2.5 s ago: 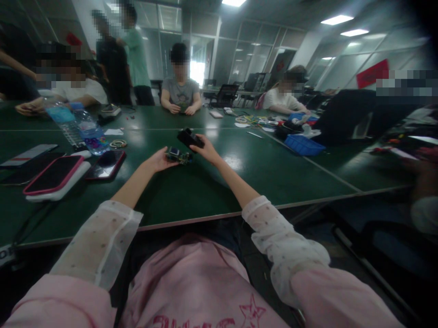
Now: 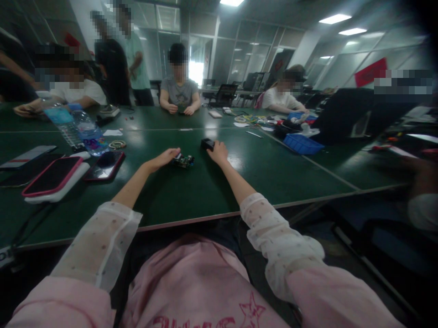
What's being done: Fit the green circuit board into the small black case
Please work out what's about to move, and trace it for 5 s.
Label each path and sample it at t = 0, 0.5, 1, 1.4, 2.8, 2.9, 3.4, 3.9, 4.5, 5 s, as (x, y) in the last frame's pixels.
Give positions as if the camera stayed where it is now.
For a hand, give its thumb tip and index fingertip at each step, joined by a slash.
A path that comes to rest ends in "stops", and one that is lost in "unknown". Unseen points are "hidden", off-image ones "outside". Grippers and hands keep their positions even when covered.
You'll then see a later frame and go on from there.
small black case: (208, 145) (207, 145) (191, 137) (181, 146) (177, 155) (177, 155) (178, 155) (178, 154) (185, 143) (214, 144)
left hand: (178, 152)/(179, 150) (175, 167)/(178, 154) stops
right hand: (209, 150)/(214, 143) (208, 150)/(213, 143) (190, 143)/(196, 134) (183, 153)/(184, 141) (181, 163)/(180, 151) (181, 163)/(180, 151) (179, 162)/(180, 150) (180, 161)/(180, 149) (186, 150)/(188, 138) (215, 147)/(221, 140)

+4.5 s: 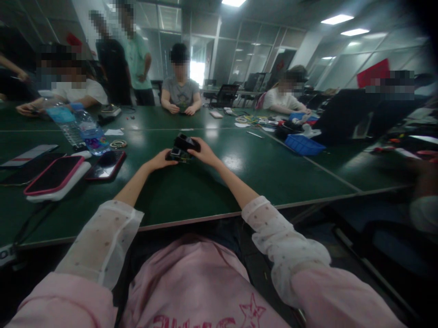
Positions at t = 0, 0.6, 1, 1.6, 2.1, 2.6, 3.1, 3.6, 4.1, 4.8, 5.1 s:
small black case: (186, 143) (215, 144) (215, 144) (215, 145) (215, 144) (196, 137) (179, 154) stops
right hand: (187, 150)/(190, 138) (216, 148)/(222, 141) (215, 149)/(220, 143) (215, 149)/(220, 143) (215, 149)/(220, 142) (196, 142)/(200, 133) (186, 149)/(187, 139) (183, 156)/(183, 146) (182, 160)/(181, 149) stops

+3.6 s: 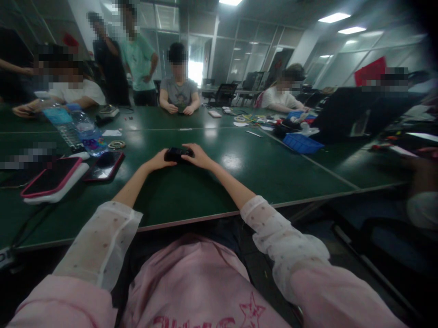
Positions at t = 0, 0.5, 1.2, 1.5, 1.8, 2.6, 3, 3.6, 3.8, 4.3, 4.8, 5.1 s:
small black case: (178, 154) (177, 154) (177, 154) (177, 154) (176, 153) (177, 152) (177, 151) (181, 147) (185, 142) (207, 144) stops
right hand: (181, 156)/(182, 146) (180, 160)/(179, 149) (181, 160)/(179, 149) (181, 159)/(179, 149) (181, 158)/(179, 148) (180, 156)/(180, 146) (181, 155)/(181, 144) (182, 150)/(182, 140) (187, 145)/(188, 136) (210, 149)/(213, 143) stops

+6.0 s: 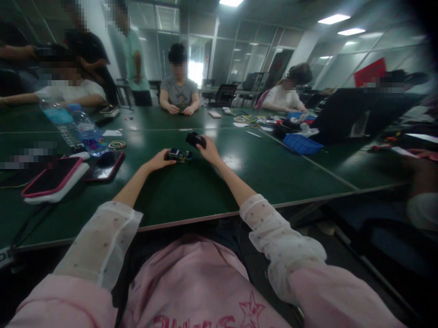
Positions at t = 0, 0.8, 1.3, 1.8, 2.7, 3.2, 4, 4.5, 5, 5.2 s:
small black case: (195, 139) (178, 154) stops
right hand: (198, 146)/(201, 136) (181, 159)/(182, 147) (181, 161)/(181, 148) (183, 161)/(182, 148) (183, 161)/(182, 148) (183, 160)/(181, 149) (183, 160)/(181, 149) (183, 160)/(181, 148) stops

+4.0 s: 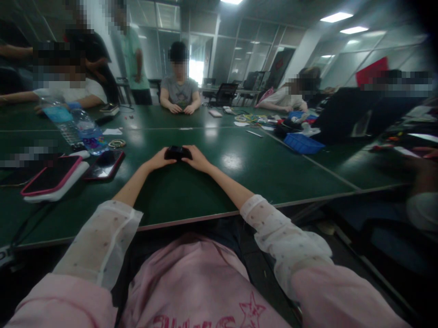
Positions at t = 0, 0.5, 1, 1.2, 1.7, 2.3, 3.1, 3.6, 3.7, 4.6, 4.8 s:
small black case: (178, 152) (178, 152) (178, 151) (179, 150) (181, 147) (206, 136) (209, 142) (210, 143) (210, 143) (180, 146) (178, 152)
right hand: (183, 159)/(181, 147) (184, 159)/(182, 147) (184, 157)/(182, 145) (184, 156)/(183, 144) (183, 153)/(184, 141) (208, 143)/(213, 134) (213, 142)/(219, 136) (212, 146)/(217, 139) (212, 147)/(216, 140) (184, 152)/(181, 142) (182, 154)/(182, 143)

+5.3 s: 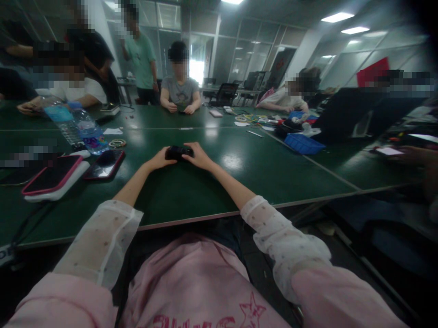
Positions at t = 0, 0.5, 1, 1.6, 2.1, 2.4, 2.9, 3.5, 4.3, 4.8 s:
small black case: (179, 152) (179, 153) (179, 153) (179, 153) (179, 152) (179, 151) (181, 147) (190, 138) (206, 137) (205, 144)
right hand: (182, 156)/(183, 145) (183, 160)/(183, 147) (183, 160)/(182, 147) (183, 161)/(182, 148) (184, 158)/(183, 147) (183, 157)/(183, 145) (182, 153)/(185, 141) (189, 142)/(194, 131) (207, 143)/(213, 135) (207, 150)/(212, 144)

